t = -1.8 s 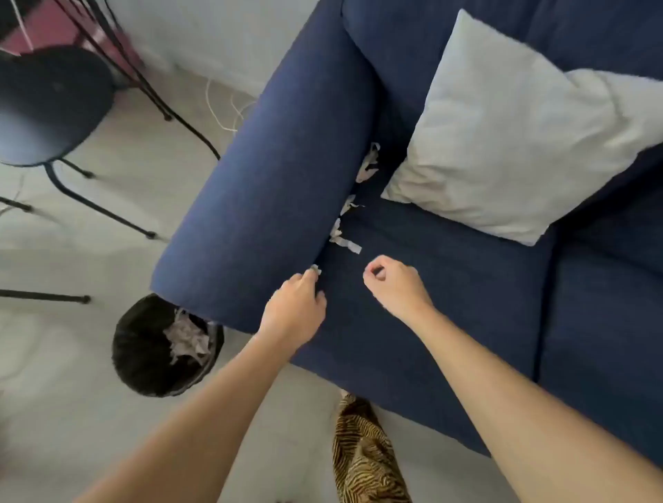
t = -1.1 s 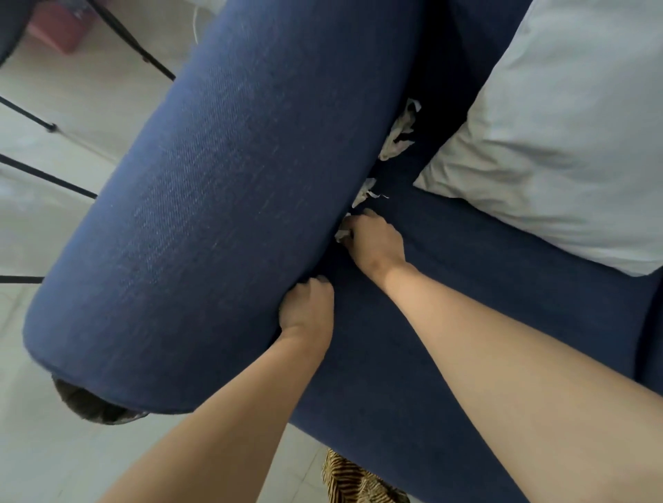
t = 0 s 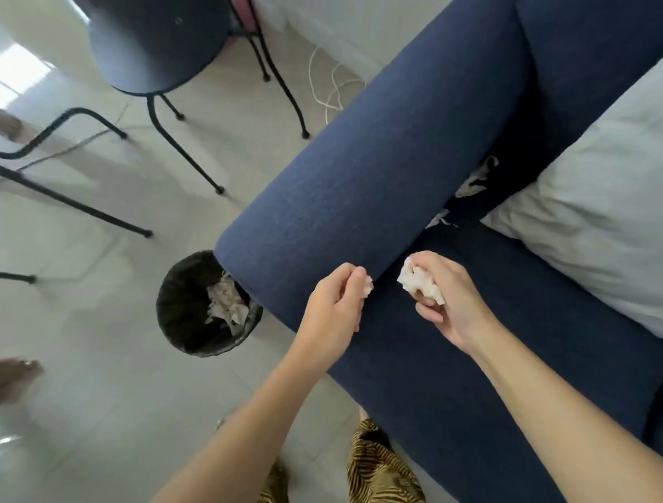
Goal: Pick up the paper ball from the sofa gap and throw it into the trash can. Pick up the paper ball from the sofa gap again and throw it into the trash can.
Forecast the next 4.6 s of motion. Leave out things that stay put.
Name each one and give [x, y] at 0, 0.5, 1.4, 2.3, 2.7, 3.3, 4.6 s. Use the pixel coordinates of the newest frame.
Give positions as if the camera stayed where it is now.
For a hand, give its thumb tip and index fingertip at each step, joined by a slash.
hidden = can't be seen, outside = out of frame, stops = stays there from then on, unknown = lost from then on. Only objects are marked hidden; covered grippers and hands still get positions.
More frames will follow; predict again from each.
small crumpled white paper: [368, 285] [127, 312] hidden hidden hidden hidden hidden
crumpled white paper ball: [418, 281] [135, 325] [200, 319] hidden hidden hidden hidden
small crumpled white paper: [438, 219] [438, 219] [438, 219] [438, 219] [438, 219] hidden [458, 216]
left hand: [362, 269]/[364, 296] [119, 305]/[133, 318] [147, 363]/[158, 358] [200, 357]/[202, 364] [316, 279]/[324, 295] [479, 207]/[464, 192] [449, 222]/[456, 214]
right hand: [409, 257]/[411, 276] [152, 289]/[150, 313] [211, 306]/[218, 306] [231, 351]/[226, 357] [386, 276]/[374, 280] [490, 204]/[480, 204] [487, 200]/[487, 181]

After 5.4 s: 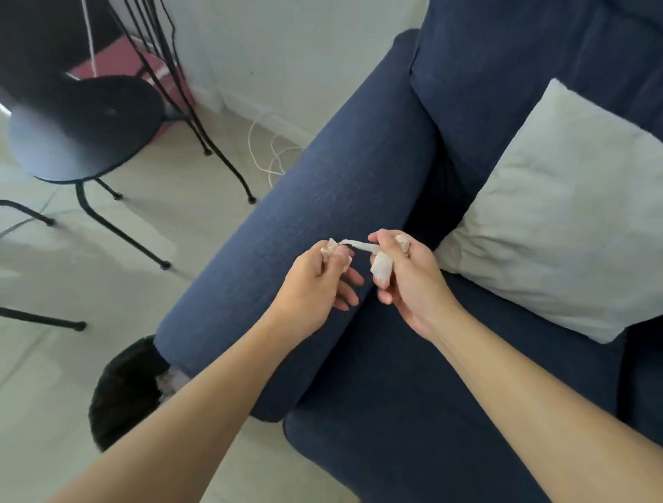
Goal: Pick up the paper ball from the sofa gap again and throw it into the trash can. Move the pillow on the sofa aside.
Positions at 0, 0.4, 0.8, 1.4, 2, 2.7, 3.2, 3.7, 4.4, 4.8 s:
small crumpled white paper: [334, 251] [59, 330] [30, 421] hidden hidden hidden hidden hidden hidden hidden
long crumpled white tissue: [381, 259] [126, 317] [104, 384] [140, 404] hidden hidden hidden hidden hidden hidden
white square pillow: [565, 218] [565, 218] [565, 218] [565, 218] [565, 218] [565, 218] [565, 218] [576, 225] [490, 397] [464, 416]
left hand: [341, 246]/[351, 262] [69, 322]/[94, 336] [36, 412]/[48, 419] [74, 424]/[87, 419] [60, 415]/[77, 410] [316, 239]/[341, 236] [602, 171]/[532, 179] [602, 177]/[512, 170] [525, 330]/[448, 320] [496, 358]/[423, 343]
right hand: [381, 231]/[368, 239] [116, 282]/[112, 304] [102, 369]/[107, 370] [141, 389]/[145, 389] [150, 376]/[166, 380] [465, 273]/[422, 276] outside outside outside/[642, 425] [618, 428]/[600, 448]

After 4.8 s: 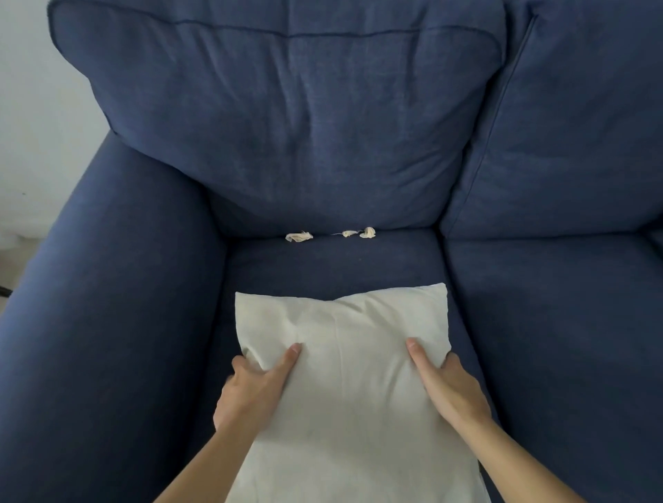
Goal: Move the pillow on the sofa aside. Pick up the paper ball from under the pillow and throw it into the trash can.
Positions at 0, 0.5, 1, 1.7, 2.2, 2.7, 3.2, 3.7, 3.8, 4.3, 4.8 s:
small crumpled paper ball: [298, 236] [298, 236] [298, 236] [302, 240] [301, 257] [182, 292] outside outside outside outside hidden
twisted crumpled white tissue: [362, 233] [362, 233] [362, 233] [363, 233] [355, 238] [250, 262] outside outside outside outside outside
white square pillow: [350, 399] [345, 374] stops
left hand: [297, 341]/[253, 365] [294, 265]/[249, 256] [325, 226]/[293, 235] [299, 238]/[305, 241] [303, 246]/[309, 256] [187, 282]/[198, 280] outside outside outside outside outside
right hand: [413, 335]/[434, 355] [392, 273]/[428, 255] [346, 233]/[374, 236] [361, 227]/[366, 234] [364, 236]/[361, 237] [253, 258]/[245, 263] outside outside outside outside outside

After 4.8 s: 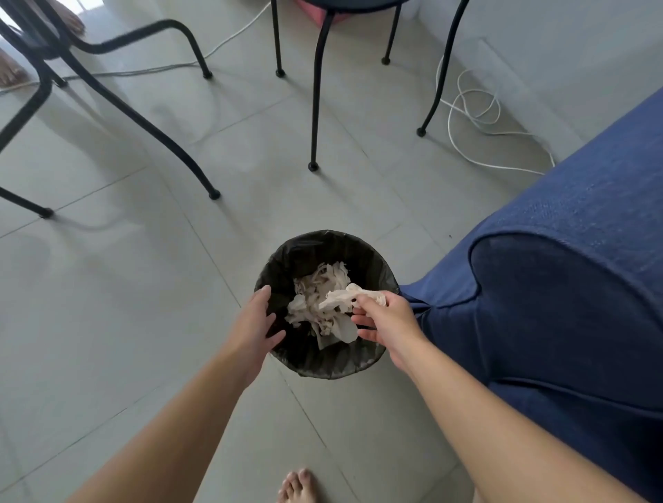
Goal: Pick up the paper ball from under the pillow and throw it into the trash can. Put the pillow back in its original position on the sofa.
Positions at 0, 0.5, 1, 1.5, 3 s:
left hand: [270, 289]/[264, 289] [277, 291]/[275, 291] [539, 363]/[560, 363] outside outside
right hand: [360, 295]/[357, 294] [353, 297]/[374, 295] [617, 405]/[572, 380] outside outside

